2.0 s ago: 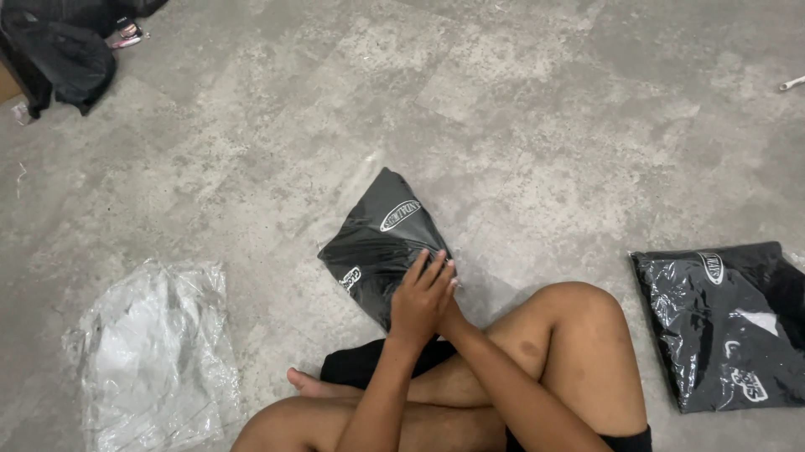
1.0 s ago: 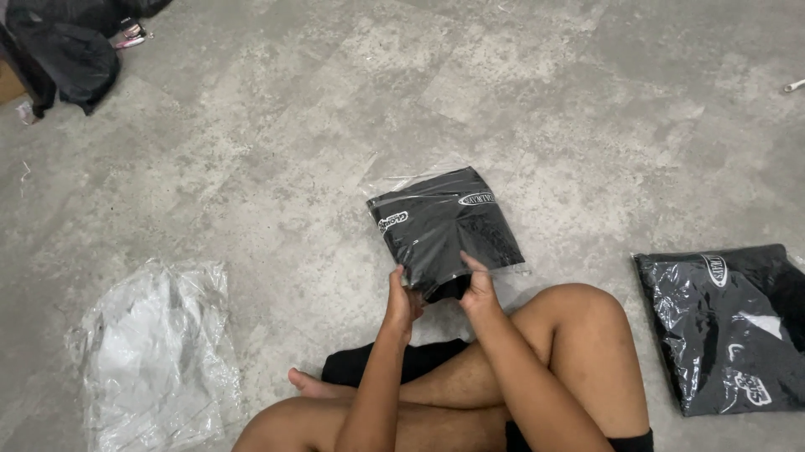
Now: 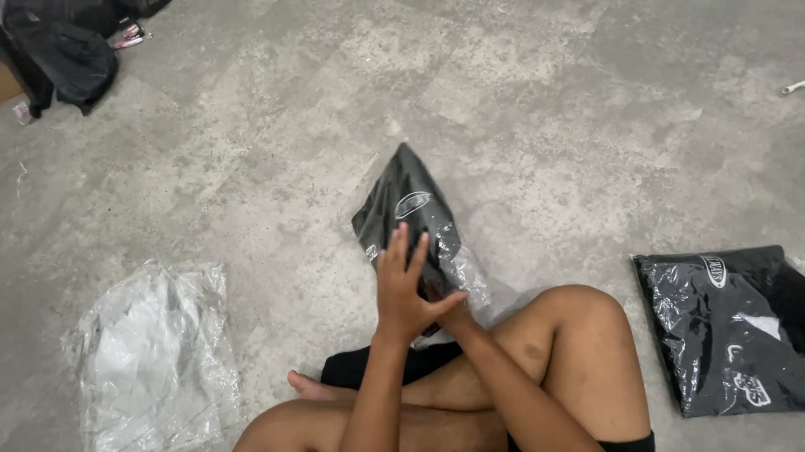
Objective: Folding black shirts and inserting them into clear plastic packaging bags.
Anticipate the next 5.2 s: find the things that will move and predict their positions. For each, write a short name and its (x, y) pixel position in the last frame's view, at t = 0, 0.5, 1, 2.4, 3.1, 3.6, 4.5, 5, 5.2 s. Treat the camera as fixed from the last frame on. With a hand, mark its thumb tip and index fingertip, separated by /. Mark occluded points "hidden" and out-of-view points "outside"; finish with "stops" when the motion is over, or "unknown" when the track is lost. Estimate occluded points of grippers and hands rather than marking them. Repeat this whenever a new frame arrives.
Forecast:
black shirt in clear plastic bag: (406, 226) (437, 244) (446, 237) (420, 249) (405, 246) (420, 234) (426, 240) (401, 221) (391, 220)
left hand: (461, 289)/(426, 235) (404, 264)/(376, 253) (389, 264)/(405, 276) (393, 272)/(372, 280) (387, 282)/(361, 283) (385, 273)/(374, 279) (390, 282)/(373, 281) (375, 300)/(354, 284) (405, 293)/(393, 260)
right hand: (427, 281)/(438, 267) (451, 267)/(448, 271) (462, 253)/(454, 257) (459, 239)/(458, 259) (464, 248)/(480, 240) (472, 223)/(474, 219) (471, 250)/(496, 242) (471, 260)/(480, 239) (459, 267)/(451, 246)

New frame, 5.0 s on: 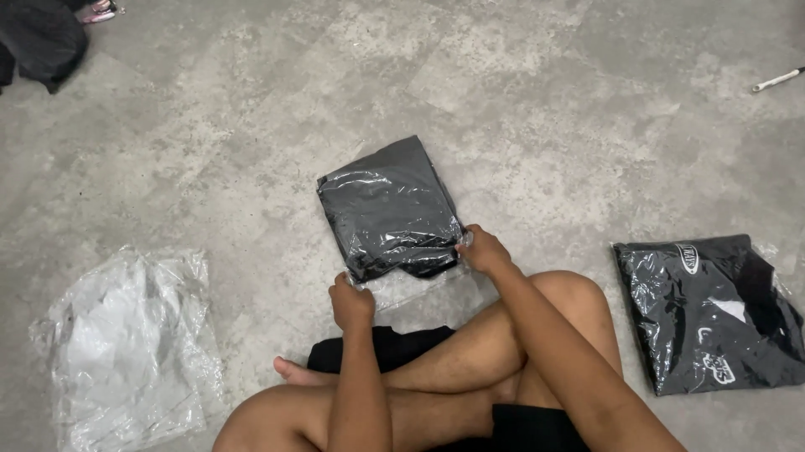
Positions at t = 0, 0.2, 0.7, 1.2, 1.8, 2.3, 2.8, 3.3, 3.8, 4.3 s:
left hand: (364, 289)/(342, 274) (395, 281)/(383, 249) (430, 294)/(427, 267) (428, 287)/(421, 269) (419, 280)/(418, 278) (411, 280)/(402, 282) (415, 280)/(415, 281) (414, 279)/(416, 280) (416, 281)/(417, 281) (393, 290)/(395, 289)
right hand: (459, 249)/(467, 230) (448, 256)/(440, 235) (448, 278)/(431, 258) (437, 278)/(437, 276) (435, 271)/(434, 269) (432, 273)/(436, 272) (430, 271)/(435, 264) (459, 270)/(457, 269) (460, 254)/(461, 255) (459, 252)/(462, 254)

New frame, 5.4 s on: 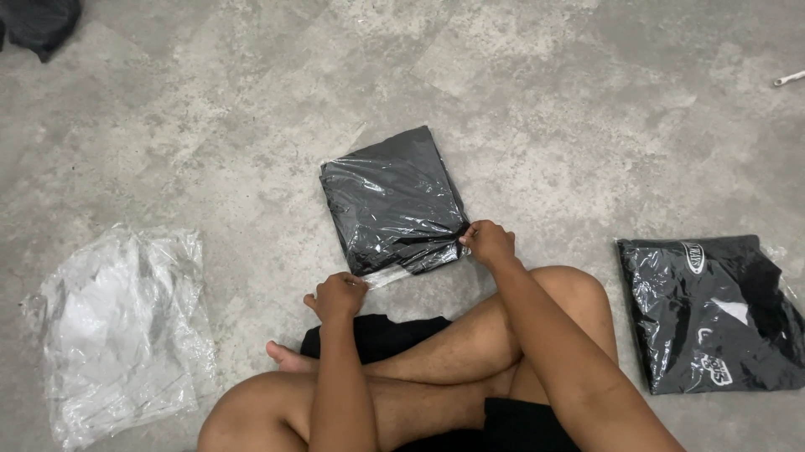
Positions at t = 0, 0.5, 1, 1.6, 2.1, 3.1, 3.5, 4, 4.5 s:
black shirt in clear plastic bag: (394, 203) (395, 202) (393, 197) (394, 198) (395, 198) (398, 208) (396, 210) (401, 209) (390, 221)
left hand: (364, 285)/(361, 285) (354, 288)/(352, 292) (357, 268)/(351, 270) (398, 277)/(389, 281) (415, 280)/(405, 269) (415, 274)/(410, 271) (407, 269)/(401, 271) (408, 250)/(395, 240) (309, 244)/(332, 242)
right hand: (465, 240)/(466, 245) (466, 239)/(468, 243) (432, 268)/(428, 264) (435, 262)/(436, 260) (436, 270)/(434, 258) (427, 266)/(429, 259) (423, 278)/(421, 256) (430, 255)/(420, 244) (452, 223)/(446, 219)

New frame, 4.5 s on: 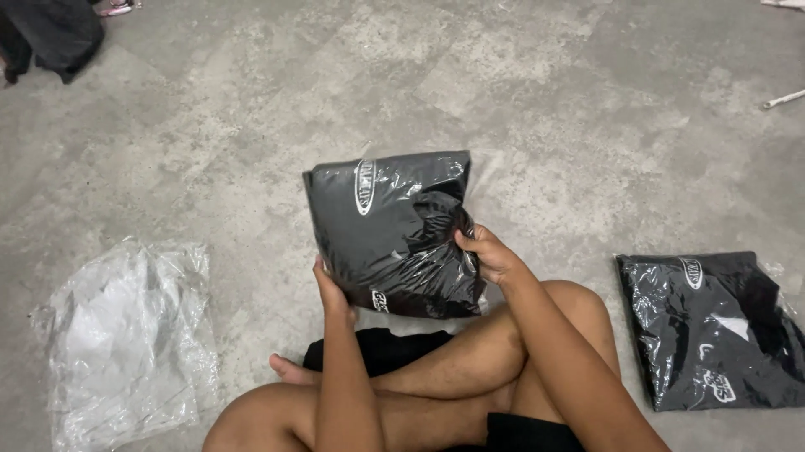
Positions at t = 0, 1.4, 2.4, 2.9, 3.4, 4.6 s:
black shirt in clear plastic bag: (394, 232) (414, 253) (406, 248) (528, 184) outside (723, 345)
left hand: (314, 255)/(337, 253) (389, 289)/(373, 297) (368, 278)/(348, 285) (437, 217)/(436, 203) (751, 292)/(743, 256) (652, 294)/(620, 286)
right hand: (454, 234)/(448, 230) (444, 267)/(454, 231) (446, 251)/(450, 244) (576, 278)/(594, 230) (776, 411)/(776, 421) (756, 400)/(791, 419)

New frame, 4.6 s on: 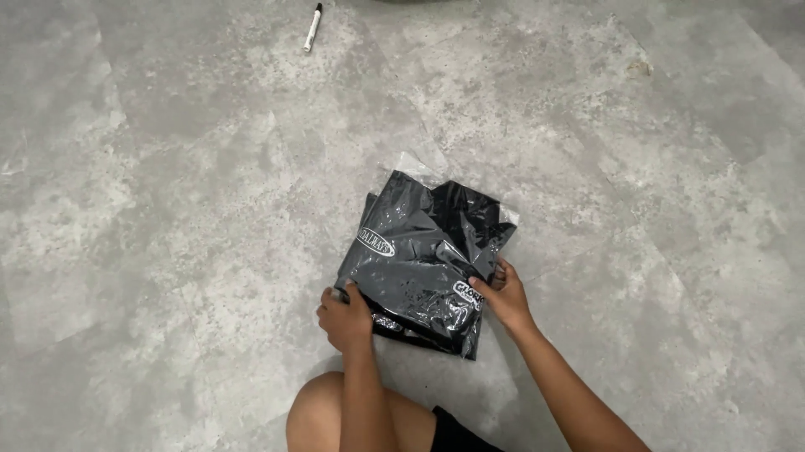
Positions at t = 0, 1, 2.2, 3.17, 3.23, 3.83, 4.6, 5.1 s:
black shirt in clear plastic bag: (425, 261) (431, 268) (410, 310) stops
left hand: (353, 280)/(337, 288) (371, 295)/(341, 296) outside outside outside outside unknown
right hand: (468, 281)/(496, 260) (475, 286)/(492, 254) (213, 402)/(194, 385) outside outside outside outside outside

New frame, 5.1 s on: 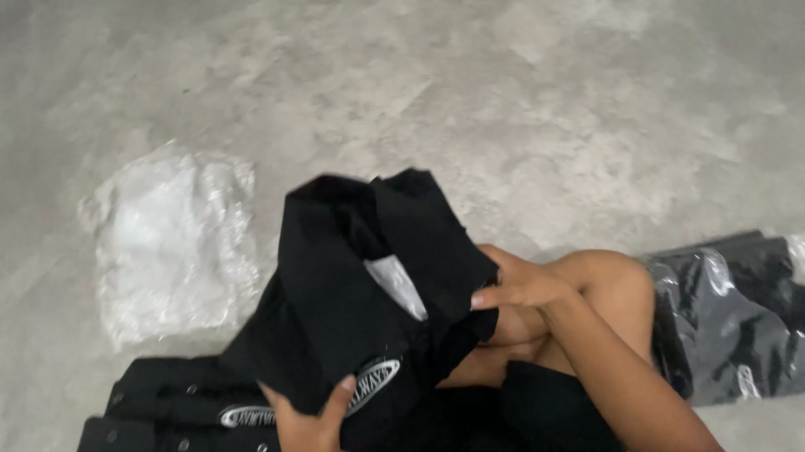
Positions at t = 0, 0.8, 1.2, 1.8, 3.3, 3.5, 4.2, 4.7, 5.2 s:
folded black collared shirt: (371, 301) (492, 170) (487, 173) (492, 175) (488, 178) (487, 178) (490, 183) (514, 192) (514, 192)
left hand: (363, 356)/(299, 320) (438, 220)/(415, 200) (441, 226)/(418, 209) (455, 226)/(424, 207) (450, 216)/(420, 203) (449, 216)/(422, 204) (425, 218)/(405, 211) (165, 283)/(152, 281) (117, 371)/(81, 390)
right hand: (480, 300)/(447, 260) (516, 207)/(533, 184) (521, 215)/(544, 190) (526, 219)/(554, 191) (523, 211)/(552, 186) (523, 210)/(552, 186) (531, 210)/(559, 187) (394, 200)/(393, 180) (254, 277)/(266, 266)

